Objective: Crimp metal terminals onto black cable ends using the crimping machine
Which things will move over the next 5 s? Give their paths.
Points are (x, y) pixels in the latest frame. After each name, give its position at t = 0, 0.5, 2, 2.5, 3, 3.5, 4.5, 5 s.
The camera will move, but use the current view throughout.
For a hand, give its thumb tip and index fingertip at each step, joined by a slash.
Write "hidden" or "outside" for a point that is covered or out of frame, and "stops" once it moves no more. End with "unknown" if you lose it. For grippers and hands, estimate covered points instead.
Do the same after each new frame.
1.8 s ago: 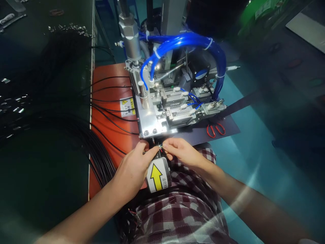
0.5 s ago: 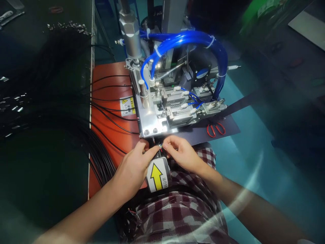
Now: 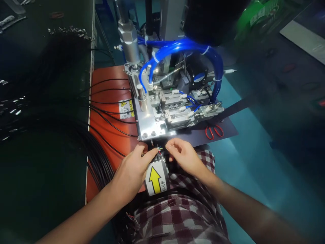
right hand: (165, 146)/(166, 150) (162, 147)/(162, 151) (159, 147)/(159, 150) (161, 146)/(162, 152) (162, 151)/(163, 156) (162, 151)/(163, 155) (160, 145)/(164, 152) (161, 146)/(164, 153)

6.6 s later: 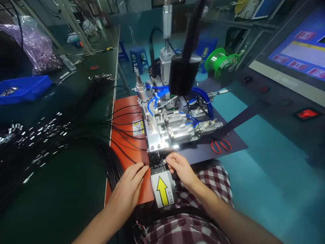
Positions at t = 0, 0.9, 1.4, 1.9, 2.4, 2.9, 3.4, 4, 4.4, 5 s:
black cable with stripped end: (124, 153) (125, 155) (120, 157) (127, 145) stops
black cable with stripped end: hidden hidden hidden (129, 203) (146, 176) (125, 176) (126, 176) (125, 174) stops
left hand: (140, 178)/(151, 166) (136, 184)/(148, 168) (138, 179)/(146, 164) (122, 195)/(128, 204) (140, 181)/(146, 176) (169, 171)/(172, 175) (168, 172)/(172, 173) (170, 173)/(168, 176) (167, 167)/(166, 172) (168, 169)/(167, 171)
right hand: (166, 157)/(170, 163) (167, 156)/(170, 163) (180, 162)/(180, 171) (187, 163)/(190, 172) (176, 173)/(174, 177) (178, 172)/(178, 176) (179, 166)/(177, 173) (171, 170)/(172, 176) (166, 175)/(170, 181) (169, 171)/(170, 176)

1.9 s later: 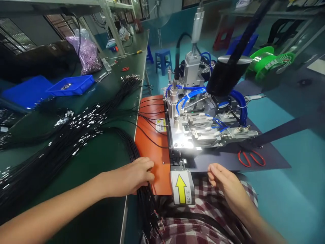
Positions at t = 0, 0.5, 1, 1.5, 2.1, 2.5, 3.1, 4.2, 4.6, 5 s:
black cable with stripped end: (151, 188) (168, 168) (150, 163) (151, 163) (150, 161) stops
left hand: (145, 179)/(150, 188) (161, 171)/(166, 169) (192, 168)/(194, 172) (190, 168)/(193, 170) (192, 169)/(189, 172) (189, 163)/(187, 168) (190, 165)/(188, 167) (192, 165)/(189, 165) stops
right hand: (209, 165)/(211, 175) (198, 171)/(195, 175) (201, 170)/(200, 174) (203, 165)/(199, 172) (193, 167)/(194, 173) (188, 171)/(191, 177) (190, 167)/(191, 173) (193, 162)/(196, 170) stops

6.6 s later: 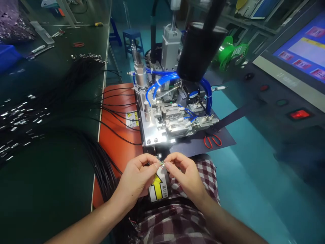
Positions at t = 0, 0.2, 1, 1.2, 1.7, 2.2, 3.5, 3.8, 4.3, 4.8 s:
black cable with stripped end: (116, 166) (116, 166) (116, 166) (116, 166) (116, 167) (118, 164) (117, 153) stops
left hand: (161, 161)/(159, 166) (162, 163)/(160, 167) (160, 159)/(159, 166) (161, 160)/(159, 166) (163, 162)/(159, 168) (161, 166)/(162, 168) (150, 163)/(160, 156) stops
right hand: (163, 165)/(165, 168) (163, 163)/(165, 167) (163, 163)/(164, 169) (163, 162)/(164, 167) (164, 164)/(164, 170) (164, 164)/(169, 170) (162, 153)/(165, 157) stops

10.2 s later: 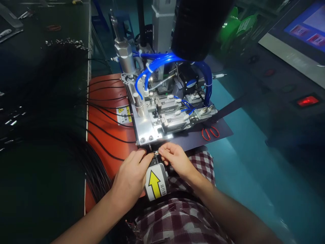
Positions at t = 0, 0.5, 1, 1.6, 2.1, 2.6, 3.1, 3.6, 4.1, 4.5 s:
black cable with stripped end: (106, 151) (106, 151) (104, 152) (103, 153) (98, 148) (106, 145) stops
black cable with stripped end: hidden hidden hidden hidden hidden (111, 209) (130, 178) (106, 178) stops
left hand: (145, 162)/(154, 155) (147, 162)/(155, 154) (145, 164)/(155, 155) (122, 180)/(131, 162) (121, 170)/(129, 153) (111, 198)/(115, 206) (130, 183)/(133, 175) (160, 169)/(163, 175) (160, 170)/(162, 176) (163, 168)/(164, 162)
right hand: (158, 148)/(162, 155) (162, 146)/(163, 155) (158, 148)/(161, 155) (159, 148)/(161, 156) (172, 147)/(170, 154) (176, 152)/(175, 159) (166, 166)/(168, 175) (171, 162)/(168, 171) (166, 163)/(166, 171) (159, 172)/(165, 179)

